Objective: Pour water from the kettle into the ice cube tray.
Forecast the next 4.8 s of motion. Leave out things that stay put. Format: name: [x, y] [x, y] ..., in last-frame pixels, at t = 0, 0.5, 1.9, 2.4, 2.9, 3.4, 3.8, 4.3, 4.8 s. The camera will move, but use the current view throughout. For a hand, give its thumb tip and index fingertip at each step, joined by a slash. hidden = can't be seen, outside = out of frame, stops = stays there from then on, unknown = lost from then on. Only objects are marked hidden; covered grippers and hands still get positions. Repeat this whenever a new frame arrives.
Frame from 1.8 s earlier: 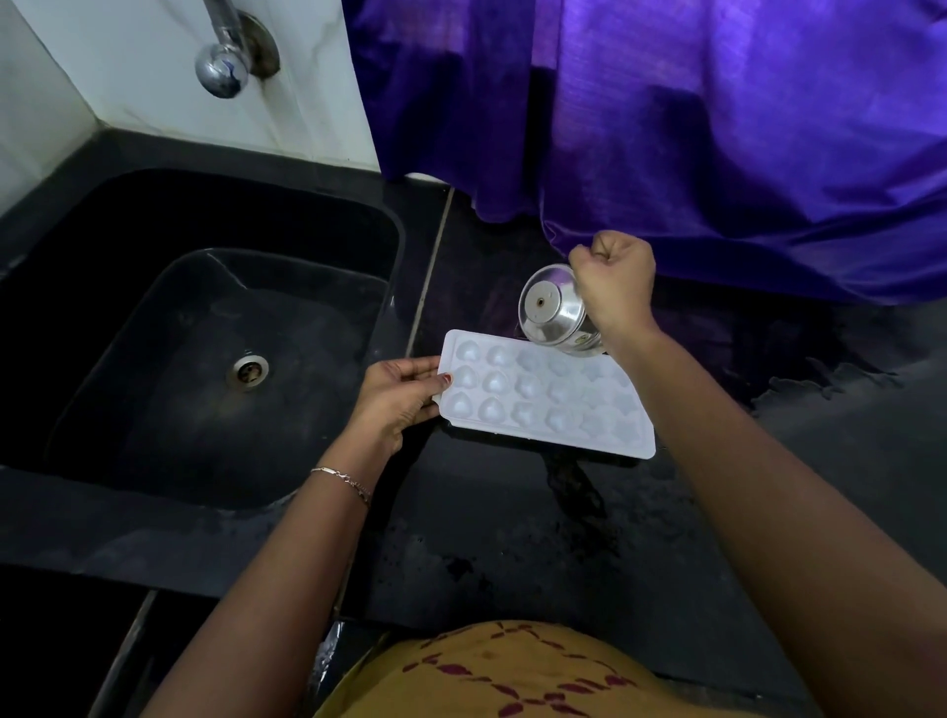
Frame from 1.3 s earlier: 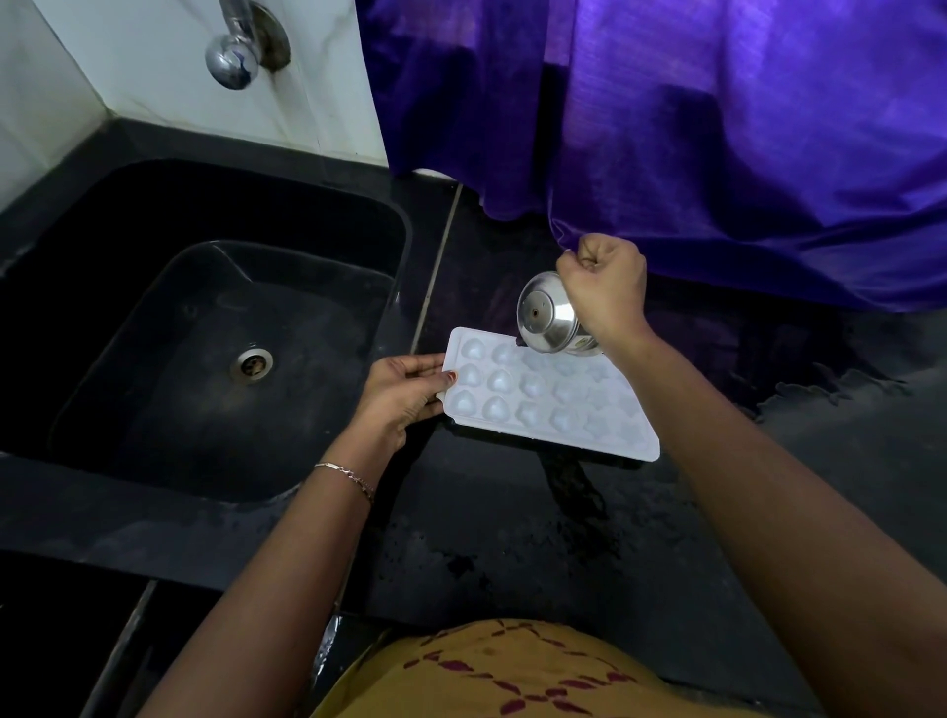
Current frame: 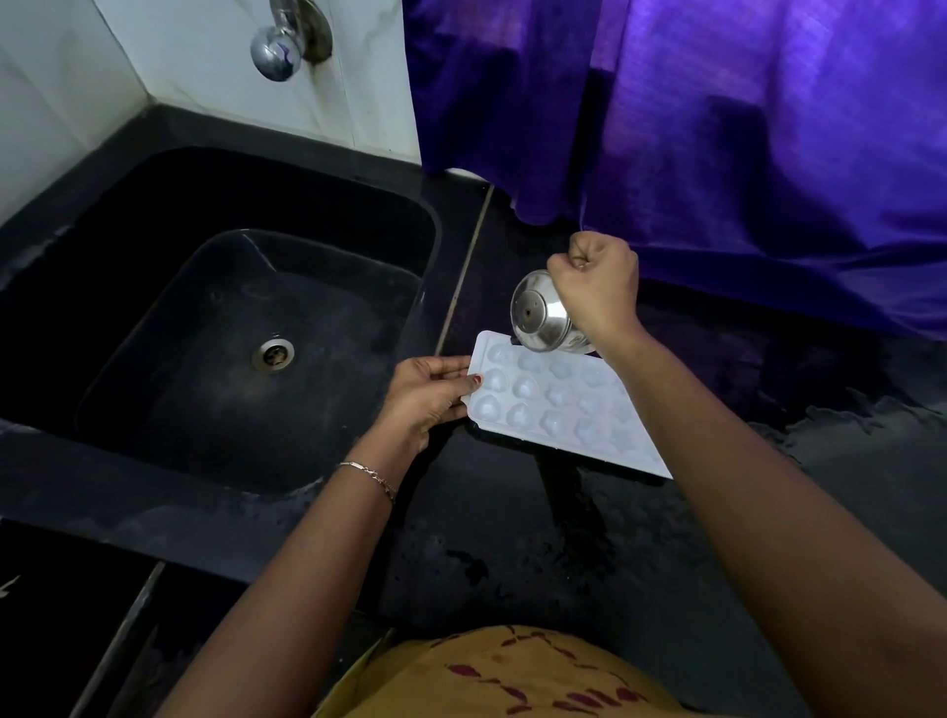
small steel kettle with lid: [555, 314] [553, 310] [748, 422] [740, 414] [734, 414] [729, 411] [726, 399] [705, 392] [700, 395]
right hand: [561, 261]/[587, 273] [562, 257]/[587, 267] [792, 389]/[830, 412] [777, 375]/[809, 399] [766, 375]/[796, 398] [761, 372]/[792, 393] [773, 363]/[808, 381] [739, 348]/[771, 368] [728, 347]/[759, 367]

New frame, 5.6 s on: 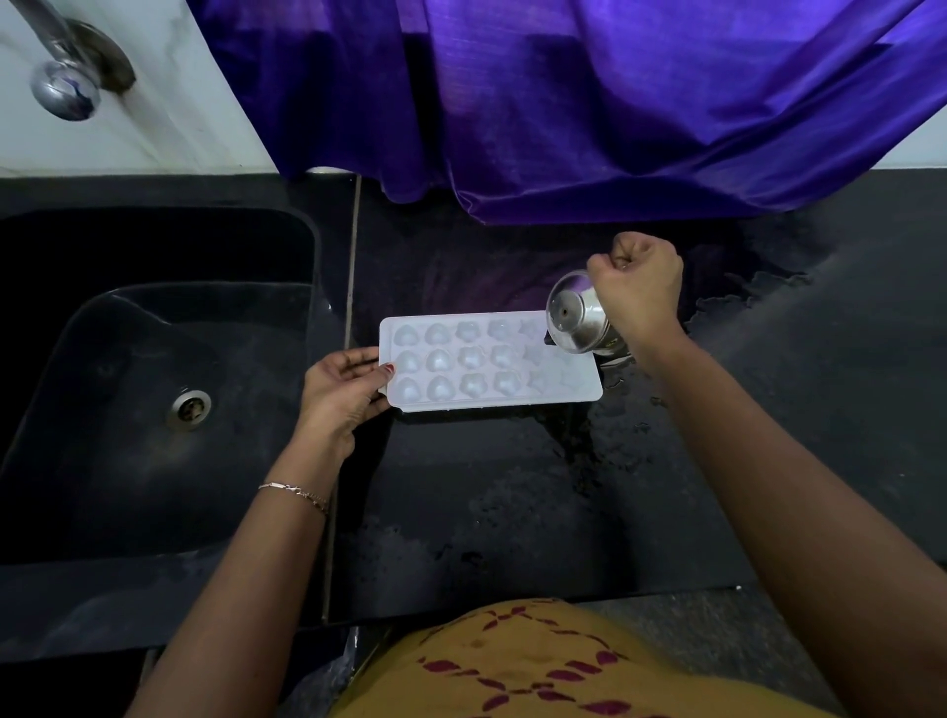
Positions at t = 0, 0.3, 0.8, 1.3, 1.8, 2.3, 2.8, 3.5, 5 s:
small steel kettle with lid: [587, 314] [578, 303] [555, 306] [549, 310] [549, 308] [528, 308] [514, 311] [510, 308] [464, 306]
right hand: [602, 263]/[625, 273] [606, 251]/[633, 257] [566, 252]/[591, 262] [559, 259]/[581, 271] [561, 257]/[582, 269] [544, 257]/[569, 264] [521, 258]/[542, 268] [519, 255]/[540, 265] [466, 254]/[487, 264]

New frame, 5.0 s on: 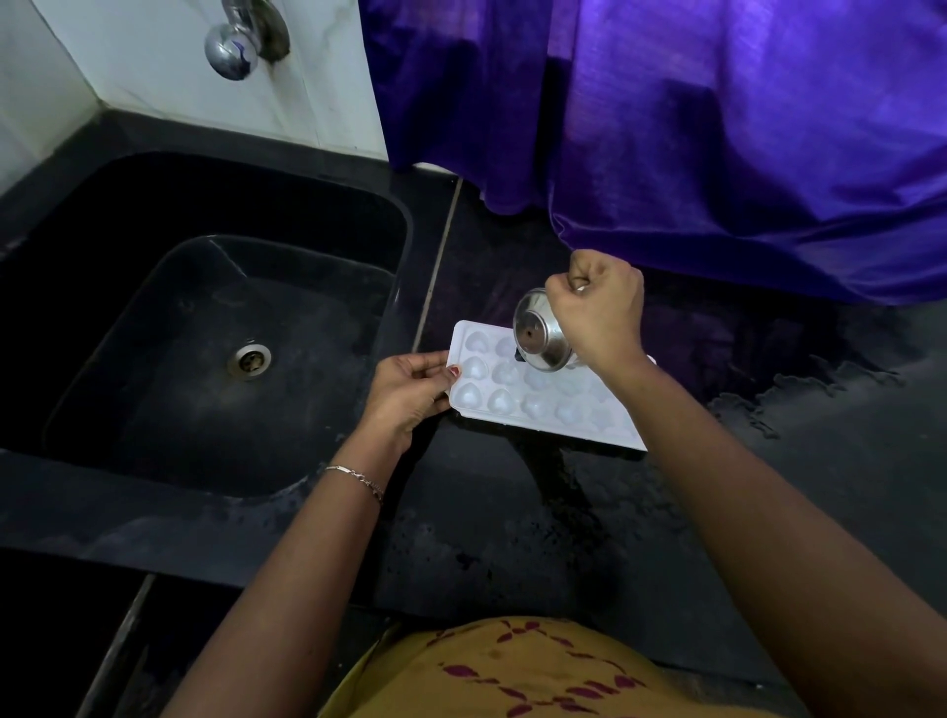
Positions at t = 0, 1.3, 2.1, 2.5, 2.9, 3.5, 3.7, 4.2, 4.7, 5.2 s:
small steel kettle with lid: [552, 329] [512, 325] [648, 371] [722, 419] [727, 427] [708, 419] [705, 416] [699, 415] [701, 406] [675, 400]
right hand: [565, 278]/[588, 293] [517, 273]/[534, 291] [690, 337]/[715, 349] [776, 392]/[812, 421] [778, 394]/[805, 423] [740, 379]/[764, 407] [732, 377]/[761, 404] [726, 371]/[751, 401] [749, 370]/[781, 392] [704, 353]/[732, 378]

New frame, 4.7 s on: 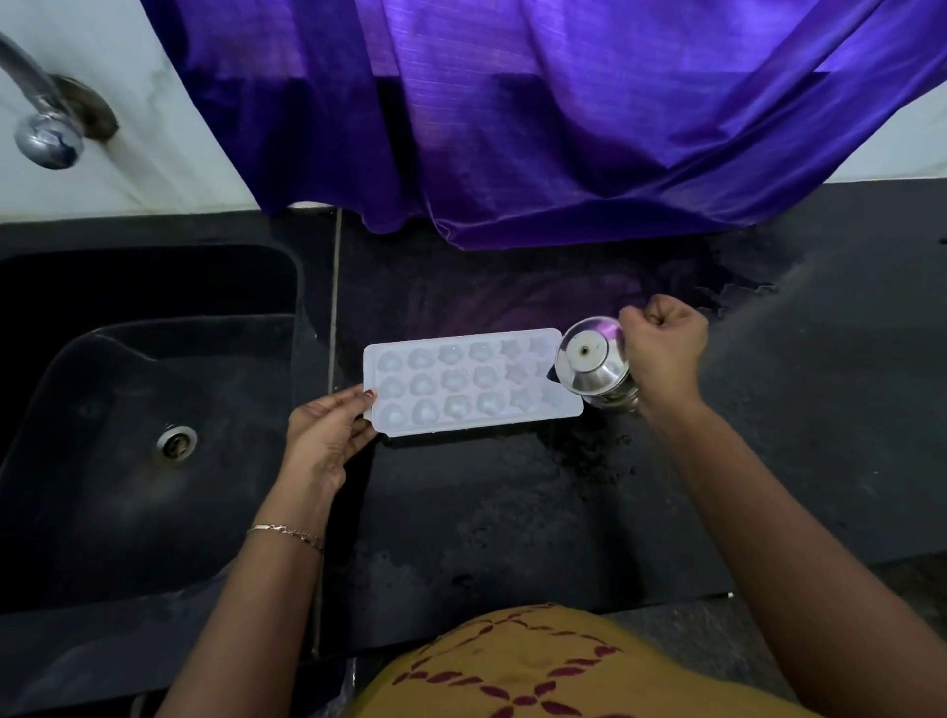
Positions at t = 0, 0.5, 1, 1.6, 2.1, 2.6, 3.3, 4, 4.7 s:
small steel kettle with lid: [598, 363] [573, 364] [564, 368] [568, 362] [549, 356] [526, 366] [525, 364] [499, 361] [482, 368]
right hand: [629, 318]/[655, 330] [586, 314]/[610, 330] [576, 319]/[597, 337] [582, 312]/[604, 331] [568, 306]/[593, 322] [531, 315]/[553, 332] [530, 313]/[550, 333] [505, 310]/[527, 325] [481, 320]/[499, 337]

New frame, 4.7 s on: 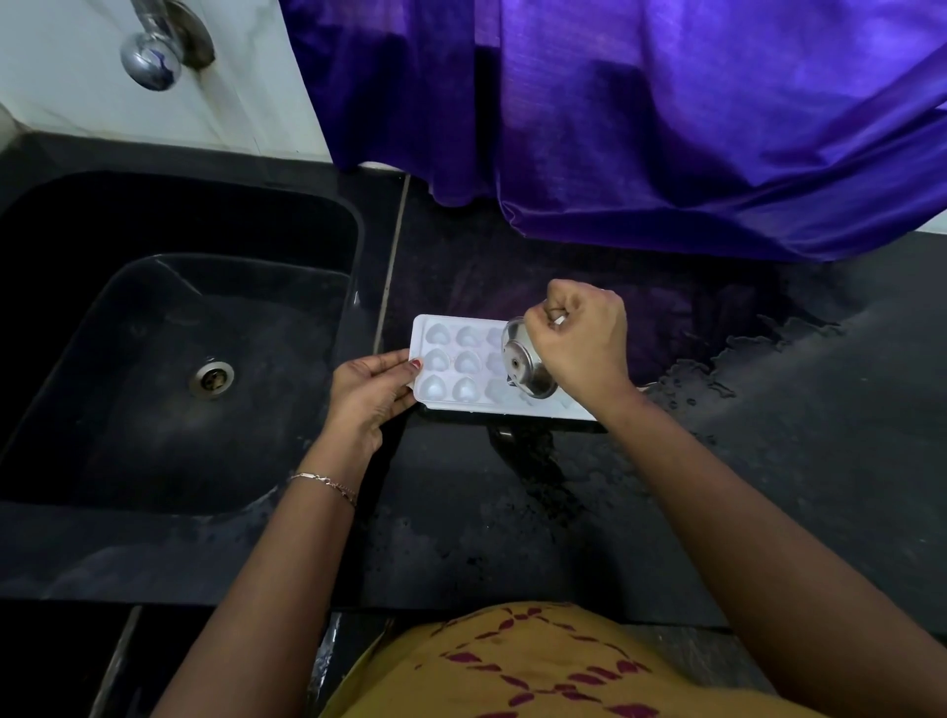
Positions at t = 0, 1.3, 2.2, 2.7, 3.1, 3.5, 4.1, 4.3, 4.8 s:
small steel kettle with lid: [537, 355] [489, 351] [479, 336] [447, 348] [446, 347] [461, 339] [603, 293] [650, 290] [663, 296]
right hand: [544, 307]/[562, 327] [489, 303]/[507, 317] [487, 281]/[512, 295] [443, 298]/[459, 312] [445, 301]/[459, 315] [474, 275]/[494, 301] [647, 260]/[662, 269] [697, 267]/[703, 271] [704, 289]/[710, 292]

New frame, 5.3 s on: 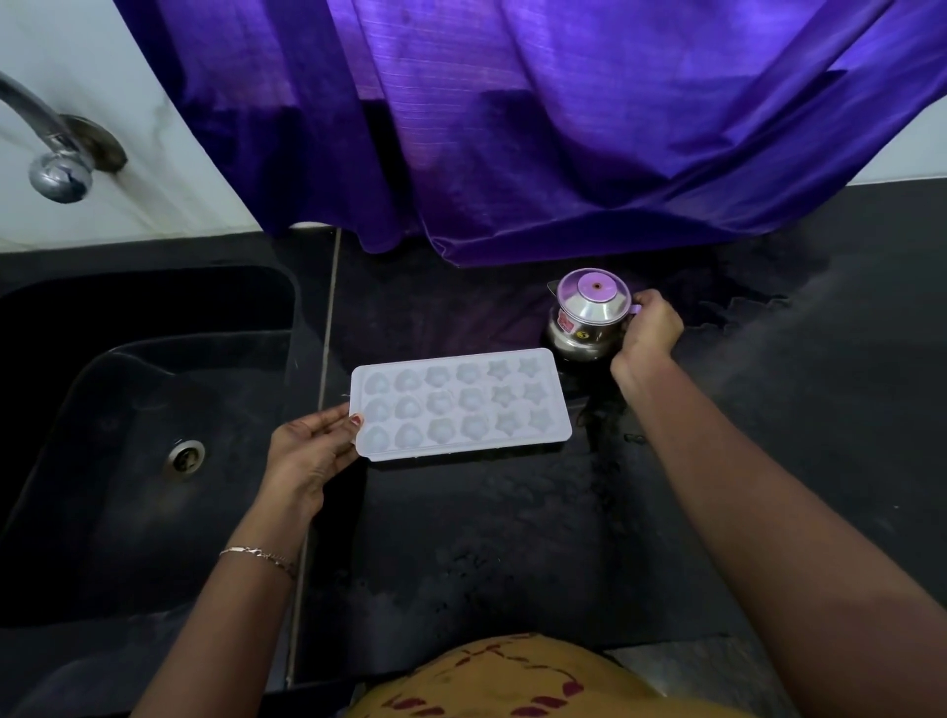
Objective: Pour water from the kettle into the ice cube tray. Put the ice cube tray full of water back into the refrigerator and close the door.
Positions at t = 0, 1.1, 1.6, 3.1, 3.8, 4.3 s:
white plastic ice cube tray: [459, 404] [458, 405] [392, 414] hidden hidden hidden
left hand: [363, 417]/[359, 407] [353, 421]/[355, 408] [269, 457]/[270, 443] unknown
right hand: [630, 304]/[627, 305] [556, 402]/[553, 386] [501, 393]/[491, 376] outside unknown

